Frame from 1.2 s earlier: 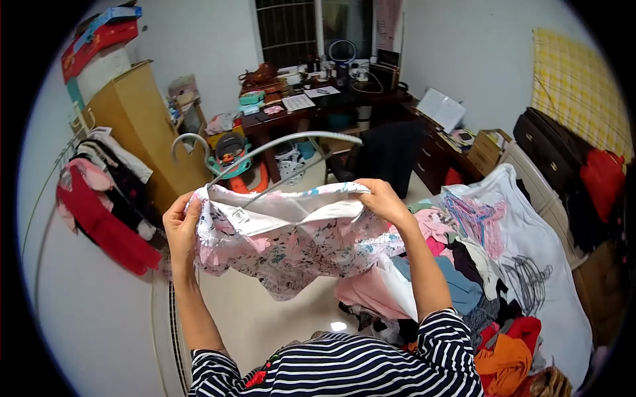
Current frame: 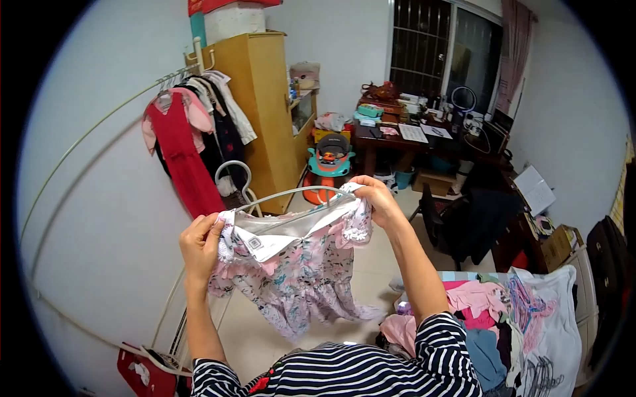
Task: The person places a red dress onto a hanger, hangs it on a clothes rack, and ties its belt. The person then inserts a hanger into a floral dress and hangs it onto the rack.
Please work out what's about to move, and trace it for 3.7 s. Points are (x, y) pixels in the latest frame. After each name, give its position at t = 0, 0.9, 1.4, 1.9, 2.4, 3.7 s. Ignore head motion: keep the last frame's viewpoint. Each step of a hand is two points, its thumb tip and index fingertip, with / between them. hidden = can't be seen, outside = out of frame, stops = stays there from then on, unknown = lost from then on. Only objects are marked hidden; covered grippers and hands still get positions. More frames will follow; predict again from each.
pink and white floral dress: (293, 268) (234, 263) (213, 231) (218, 219) (220, 218) (234, 238)
grey clothes hanger: (273, 198) (221, 212) (185, 178) (190, 157) (190, 161) (199, 160)
left hand: (220, 221)/(219, 216) (190, 233)/(189, 229) (164, 195)/(165, 191) (161, 177)/(161, 174) (162, 190)/(157, 180) (207, 271)/(186, 267)
right hand: (354, 192)/(348, 185) (253, 192)/(253, 189) (236, 172)/(240, 170) (239, 156)/(239, 157) (237, 155)/(235, 160) (249, 162)/(245, 167)

